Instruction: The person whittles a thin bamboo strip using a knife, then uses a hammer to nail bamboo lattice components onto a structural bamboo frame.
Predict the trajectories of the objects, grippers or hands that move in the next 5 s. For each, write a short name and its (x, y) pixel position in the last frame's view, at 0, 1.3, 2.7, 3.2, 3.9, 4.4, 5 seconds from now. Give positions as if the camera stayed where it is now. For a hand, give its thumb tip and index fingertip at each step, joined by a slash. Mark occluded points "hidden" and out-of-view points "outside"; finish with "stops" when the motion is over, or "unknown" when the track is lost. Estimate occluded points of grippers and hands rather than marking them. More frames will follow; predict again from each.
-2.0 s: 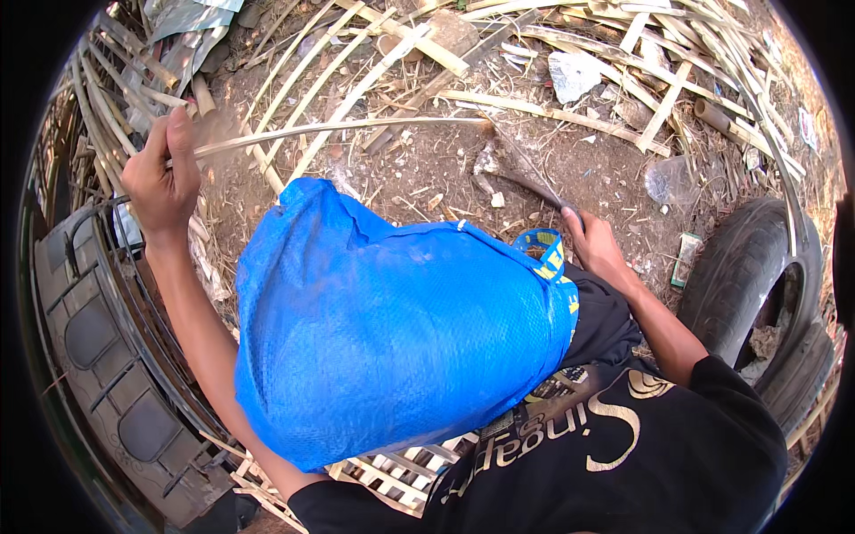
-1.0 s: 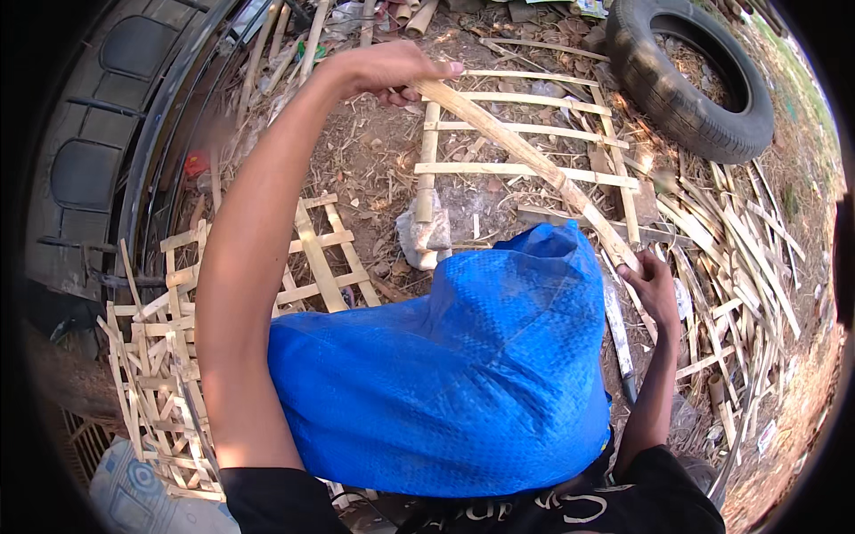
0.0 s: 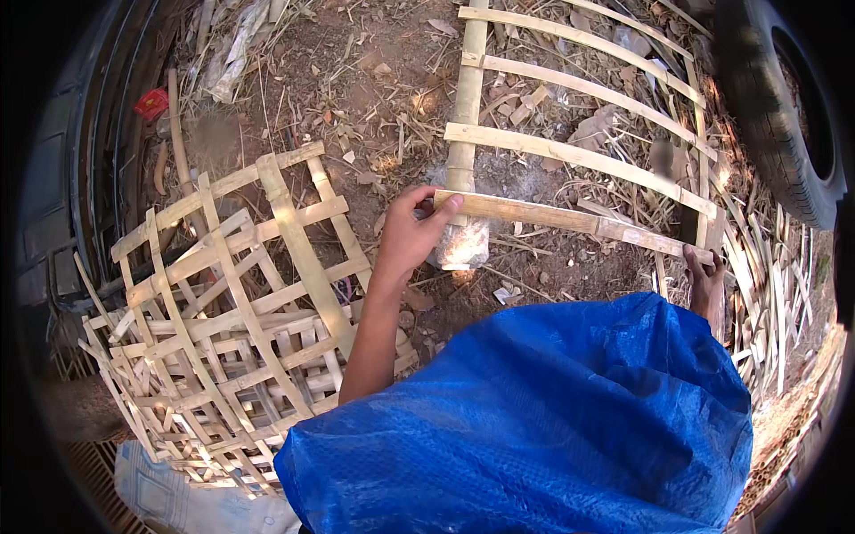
loose flat bamboo strip: (577, 223) (580, 218) (599, 232) (594, 240) (605, 149) (636, 215) (557, 191)
ladder-like bamboo frame: (601, 93) (601, 93) (617, 106) (611, 98) (547, 58) (564, 31) (531, 75)
left hand: (459, 199)/(451, 198) (493, 210)/(450, 164) (465, 213)/(454, 184) (458, 231)/(448, 192) (417, 223)/(415, 195) (495, 229)/(465, 169) (435, 228)/(420, 198)
right hand: (691, 248)/(710, 253) (694, 248)/(711, 241) (696, 247)/(711, 241) (706, 243)/(696, 240) (712, 211)/(683, 177) (463, 199)/(475, 141) (651, 164)/(617, 166)

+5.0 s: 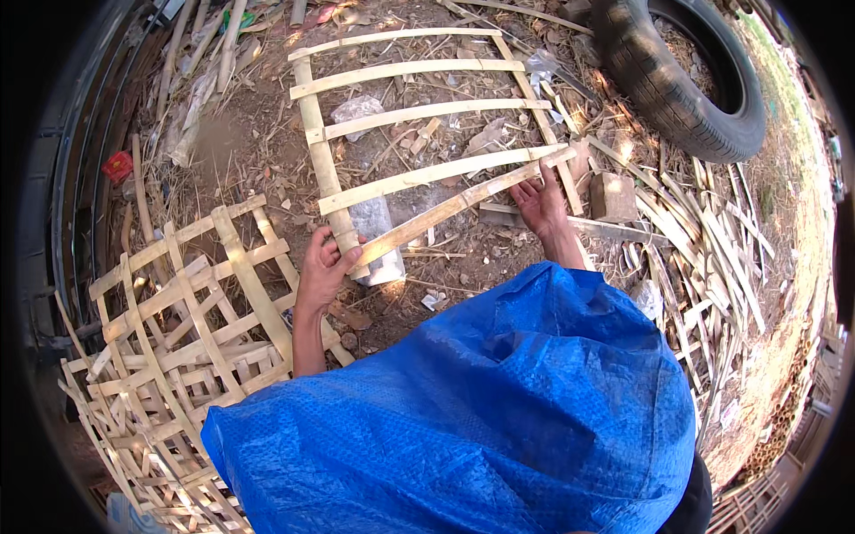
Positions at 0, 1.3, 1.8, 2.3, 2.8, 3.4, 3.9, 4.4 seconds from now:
loose flat bamboo strip: (464, 200) (476, 228) (466, 230) (466, 235) (471, 233) stops
left hand: (360, 246)/(347, 225) (363, 256)/(348, 255) (356, 258)/(347, 253) (350, 262)/(343, 254) (357, 262)/(351, 257) (361, 260)/(349, 255) (363, 260)/(349, 254) (363, 259)/(345, 249)
right hand: (549, 158)/(524, 172) (577, 199)/(591, 207) (575, 202)/(593, 199) (553, 190)/(559, 183) (467, 201)/(478, 198) (510, 197)/(508, 202) (505, 249)/(502, 241) (499, 243)/(506, 242)

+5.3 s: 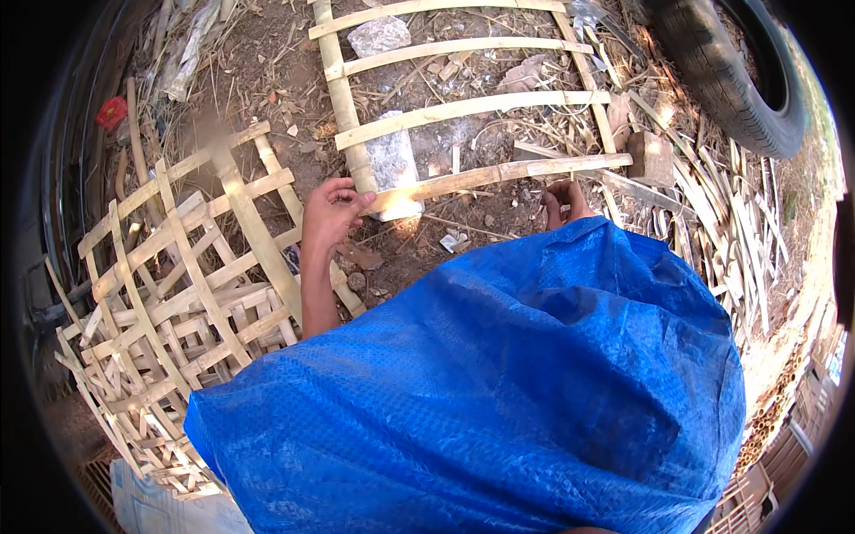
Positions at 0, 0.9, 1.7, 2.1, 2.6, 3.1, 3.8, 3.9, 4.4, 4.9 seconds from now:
loose flat bamboo strip: (500, 172) (499, 172) (500, 169) (500, 171) (535, 166) (526, 165) (519, 182) (539, 180) (533, 157) (544, 156)
ladder-like bamboo frame: (465, 44) (465, 44) (465, 45) (466, 42) (504, 30) (501, 33) stops
left hand: (373, 195)/(355, 183) (377, 193)/(364, 203) (374, 195)/(362, 201) (371, 196)/(360, 200) (405, 185)/(390, 187) (403, 181)/(390, 178) (402, 180)/(388, 181) (406, 177)/(392, 178) (404, 180)/(390, 181) (394, 164)/(378, 151)
right hand: (546, 194)/(556, 182) (613, 141)/(617, 141) (602, 131)/(611, 133) (616, 127)/(622, 130) (665, 126)/(669, 130) (645, 131)/(651, 135) (489, 142)/(496, 147) (473, 149)/(484, 154) (493, 129)/(504, 135) (489, 132)/(500, 139)

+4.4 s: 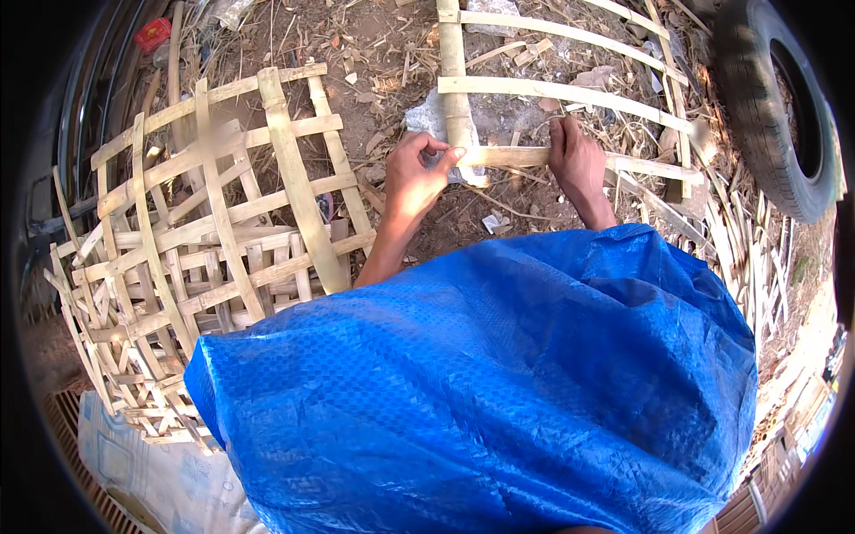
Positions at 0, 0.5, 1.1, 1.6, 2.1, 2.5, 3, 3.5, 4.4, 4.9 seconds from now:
loose flat bamboo strip: (588, 159) (596, 162) (587, 164) (591, 171) (595, 174) (591, 170) (589, 167) (593, 168) (593, 164) (583, 149)
small pale stone: (492, 13) (492, 13) (492, 13) (499, 0) (501, 10) (478, 11) (469, 20) stops
left hand: (460, 151)/(444, 150) (455, 133)/(440, 117) (462, 59)/(442, 12) (479, 49)/outside (463, 27)/outside (437, 36)/outside (440, 39)/outside (435, 61)/(415, 30) (457, 168)/(458, 149) (460, 167)/(461, 148)
right hand: (554, 123)/(562, 132) (550, 126)/(557, 135) (547, 130)/(553, 141) (548, 132)/(554, 143) (551, 133)/(557, 144) (549, 132)/(556, 142) (549, 130)/(556, 141) (552, 131)/(559, 141) (515, 141)/(518, 140) (479, 158)/(477, 152)

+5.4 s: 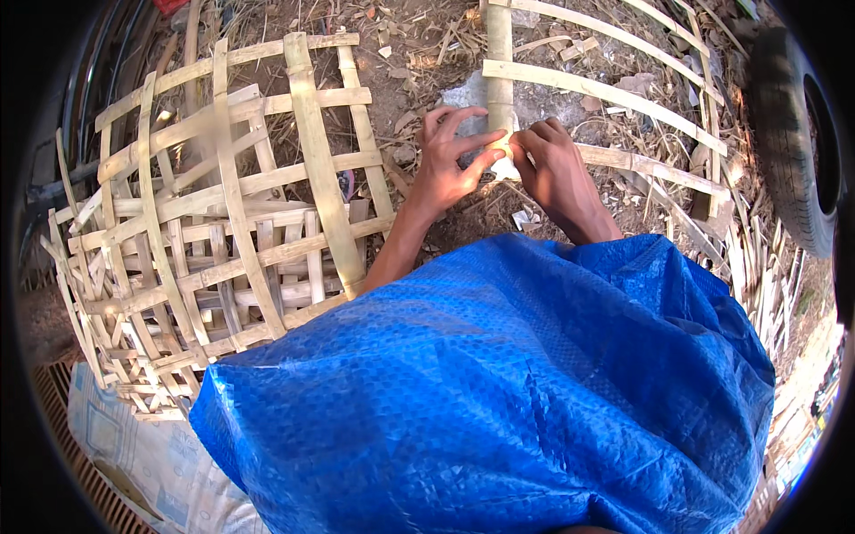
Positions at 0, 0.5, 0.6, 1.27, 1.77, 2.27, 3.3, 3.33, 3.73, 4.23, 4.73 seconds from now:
claw hammer: hidden hidden hidden hidden hidden (670, 191) (541, 119) (541, 121) (543, 123) (539, 130) (535, 132)
left hand: (498, 157)/(502, 136) (496, 153)/(498, 141) (494, 150)/(494, 140) (429, 121)/(429, 109) (501, 118)/(503, 99) (488, 141)/(491, 130) (494, 143)/(496, 136) (493, 143)/(495, 136) (493, 137)/(496, 130) (497, 129)/(500, 124) (494, 126)/(497, 120)
right hand: (518, 151)/(520, 148) (507, 152)/(511, 149) (504, 146)/(506, 140) (601, 261)/(604, 256) (603, 319)/(624, 322) (640, 209)/(660, 222) (530, 153)/(559, 166) (530, 153)/(559, 166) (529, 148)/(557, 153) (524, 149)/(549, 139) (527, 152)/(551, 145)

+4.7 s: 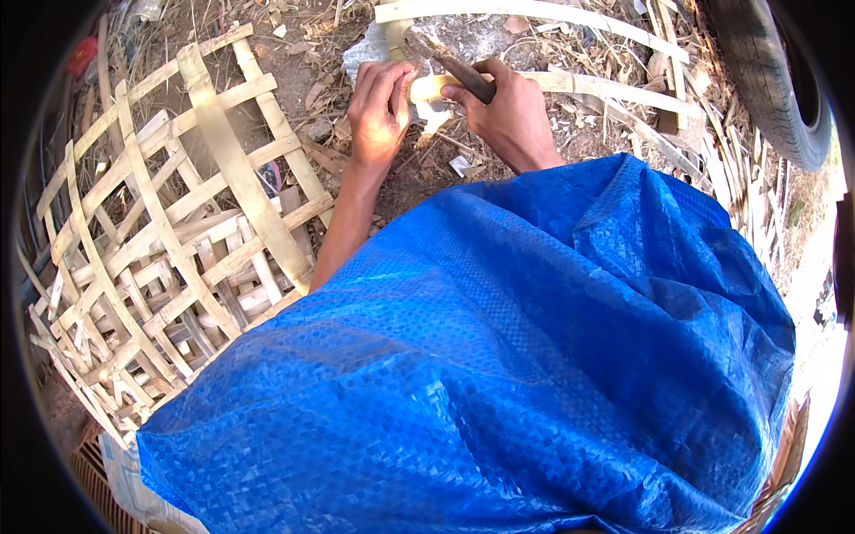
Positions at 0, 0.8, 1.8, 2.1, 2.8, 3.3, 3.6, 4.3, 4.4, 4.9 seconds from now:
claw hammer: (457, 67) (463, 65) (464, 64) (464, 66) (484, 62) (474, 103) (475, 105) (468, 106) (479, 110) (469, 112)
small metal nail: (414, 69) (413, 76) (429, 83) (429, 82) (434, 85) (425, 87) (423, 85) stops
left hand: (407, 72)/(408, 64) (404, 80)/(403, 72) (411, 88)/(417, 79) (408, 87)/(414, 77) (415, 86)/(420, 81) (413, 92)/(410, 84) stops
right hand: (451, 91)/(480, 78) (453, 89)/(478, 79) (453, 89)/(481, 75) (451, 90)/(480, 72) (469, 95)/(494, 101) (489, 123)/(495, 143) (486, 127)/(495, 142) (488, 131)/(489, 132) (485, 134)/(492, 144) (485, 134)/(496, 149)

